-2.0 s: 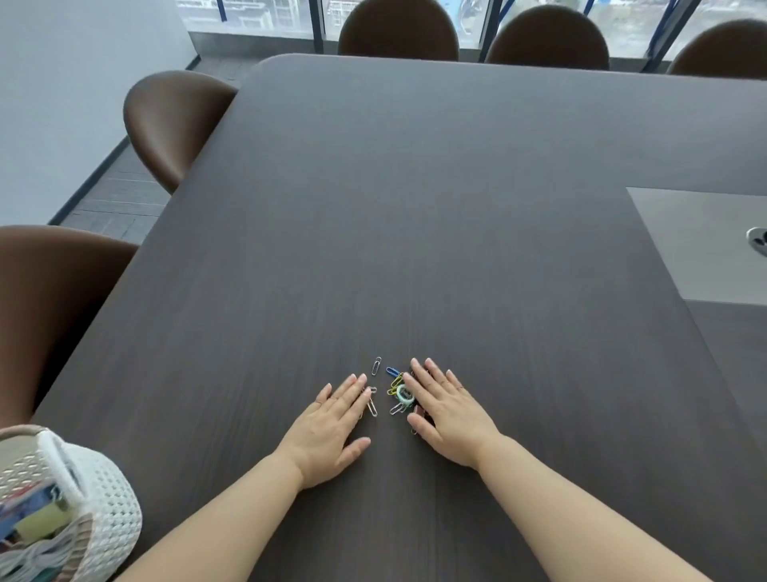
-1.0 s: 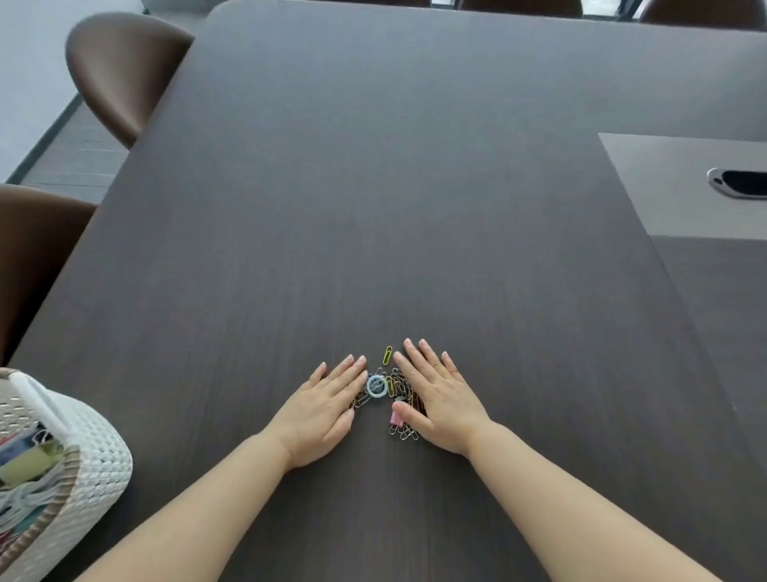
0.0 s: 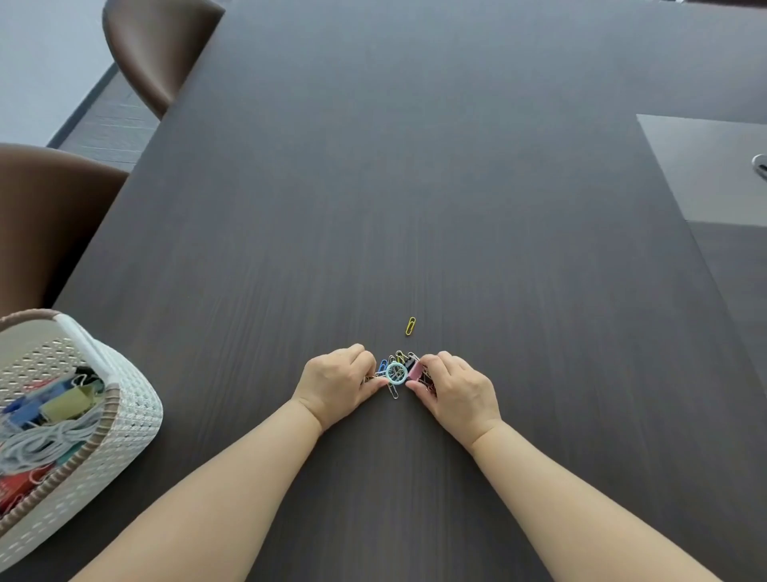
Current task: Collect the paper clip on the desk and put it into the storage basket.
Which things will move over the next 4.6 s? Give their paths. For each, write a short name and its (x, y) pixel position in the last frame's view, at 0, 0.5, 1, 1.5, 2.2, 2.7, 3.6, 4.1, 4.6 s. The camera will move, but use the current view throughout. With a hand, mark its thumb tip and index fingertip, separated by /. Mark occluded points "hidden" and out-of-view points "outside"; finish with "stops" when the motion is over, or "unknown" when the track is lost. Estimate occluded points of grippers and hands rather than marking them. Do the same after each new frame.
bunch of assorted paper clips: (400, 371) (401, 375) (401, 375) (401, 375) (401, 375) (387, 388) (394, 380) (389, 359) (394, 362)
pink binder clip: (416, 371) (432, 359) (142, 318) hidden hidden hidden hidden hidden hidden
pale turquoise plastic ring: (397, 373) (395, 373) (395, 373) (395, 373) (395, 373) (395, 373) (395, 373) (398, 356) (405, 362)
left hand: (387, 373)/(362, 373) (350, 375)/(328, 395) outside outside (129, 430)/(149, 378) (276, 401)/(236, 362) (365, 429)/(345, 361) (362, 369)/(357, 356) (361, 368)/(337, 381)
right hand: (410, 375)/(423, 368) (436, 357)/(442, 366) (146, 316)/(151, 323) outside (256, 340)/(251, 297) (377, 395)/(381, 353) (386, 425)/(423, 351) (386, 359)/(394, 336) (391, 354)/(420, 363)

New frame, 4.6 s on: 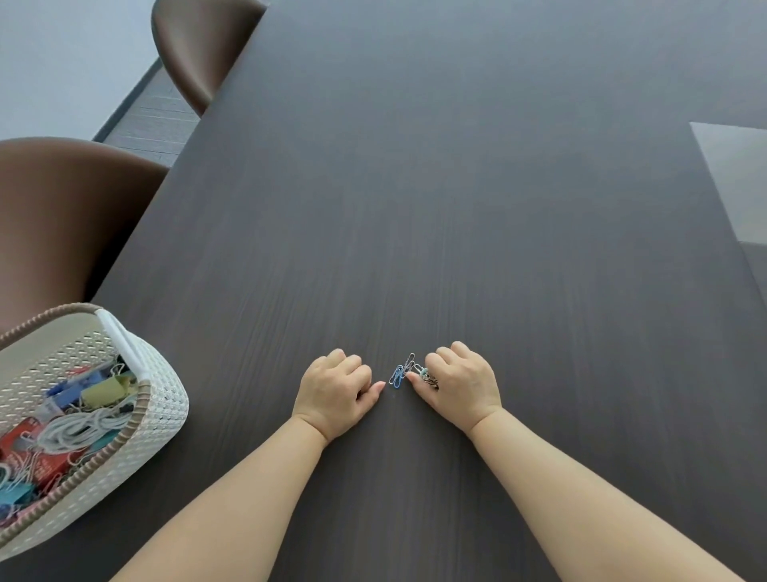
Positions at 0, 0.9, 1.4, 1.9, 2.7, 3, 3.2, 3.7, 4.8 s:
bunch of assorted paper clips: (413, 373) (433, 371) (426, 388) (426, 388) (426, 388) (426, 388) (423, 378) (421, 379) (419, 386)
pale turquoise plastic ring: (424, 373) (434, 359) hidden hidden (132, 386) stops
left hand: (380, 377)/(355, 388) (348, 370)/(322, 405) outside/(3, 411) outside (335, 429)/(317, 375) (364, 420)/(340, 389) (412, 405)/(389, 354) (397, 403)/(390, 363) (408, 385)/(385, 386)
right hand: (410, 365)/(440, 377) (412, 359)/(439, 384) outside/(34, 397) (12, 404)/(30, 404) (442, 403)/(457, 360) (459, 412)/(484, 370) (430, 397)/(447, 350) (431, 406)/(433, 370) (437, 364)/(456, 380)

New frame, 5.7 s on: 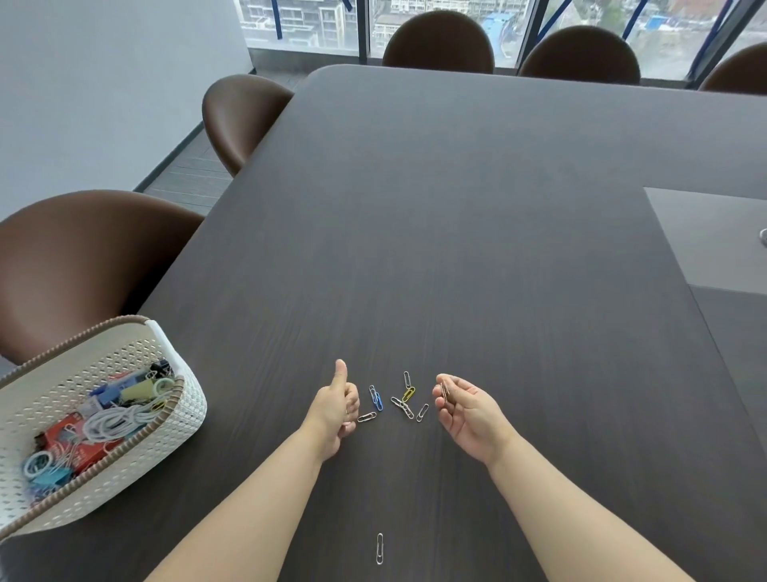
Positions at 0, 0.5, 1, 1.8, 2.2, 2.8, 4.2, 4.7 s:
bunch of assorted paper clips: (400, 403) (400, 403) (400, 403) (400, 403) (400, 403) (400, 400) (416, 388) (437, 390)
silver paper clip: (380, 548) (380, 548) (380, 548) (358, 540) (345, 441) hidden hidden hidden
silver paper clip: (367, 416) (367, 416) (367, 416) (367, 416) (367, 416) (367, 416) (364, 398) (364, 402)
left hand: (343, 357)/(341, 403) (346, 390)/(362, 392) (376, 443)/(371, 443) (370, 513)/(358, 510) (341, 427)/(355, 440) (378, 407)/(378, 373) (364, 392)/(351, 393) (361, 394)/(354, 397)
right hand: (443, 382)/(437, 379) (460, 383)/(457, 405) (447, 421)/(456, 421) (447, 415)/(434, 408) (447, 405)/(446, 424) (405, 402)/(412, 379) (414, 383)/(421, 398) (430, 384)/(416, 380)

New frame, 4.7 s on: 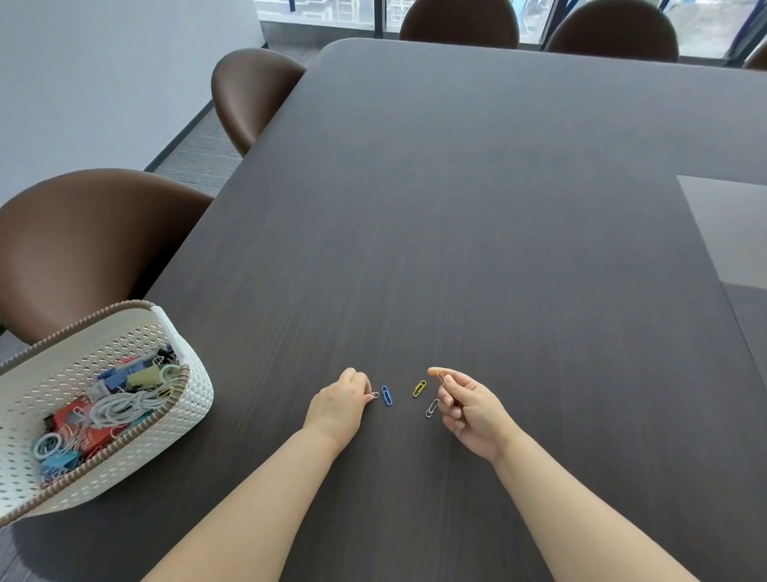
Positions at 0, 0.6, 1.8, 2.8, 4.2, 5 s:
white woven storage basket: (96, 408) (96, 408) (96, 408) (96, 408) (96, 408) (79, 414)
left hand: (370, 387)/(362, 389) (361, 381)/(381, 381) (388, 387)/(378, 390) (336, 382)/(340, 400) (26, 396)/(41, 357) outside
right hand: (442, 379)/(427, 375) (431, 403)/(435, 402) (433, 396)/(439, 399) (421, 384)/(421, 379) (86, 348)/(79, 333) (160, 358)/(140, 315)

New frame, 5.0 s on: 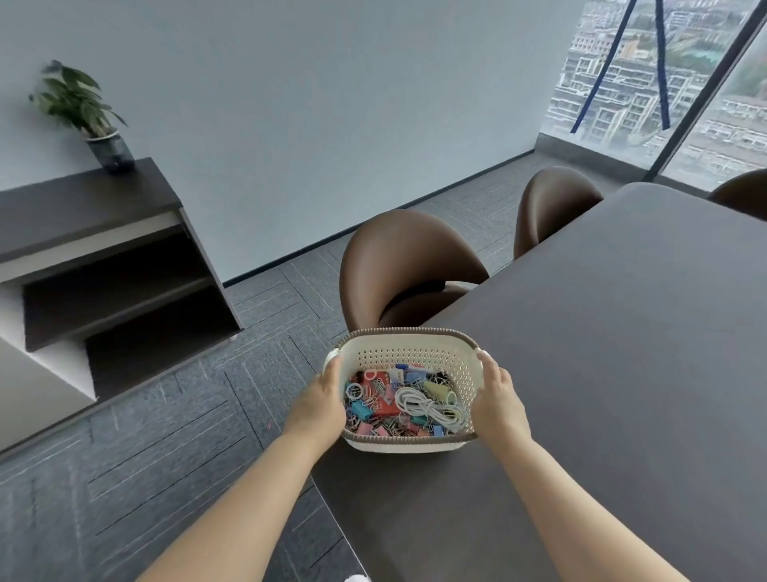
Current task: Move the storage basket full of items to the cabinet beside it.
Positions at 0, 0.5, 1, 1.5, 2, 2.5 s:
white woven storage basket: (405, 390) (293, 354) (89, 263) (22, 214) (7, 182) (9, 179)
left hand: (340, 388)/(335, 346) (210, 367)/(192, 323) outside outside outside outside
right hand: (485, 392)/(481, 351) (371, 336)/(367, 297) (151, 242)/(150, 216) (71, 193)/(73, 168) (48, 157)/(45, 140) (44, 159)/(47, 145)

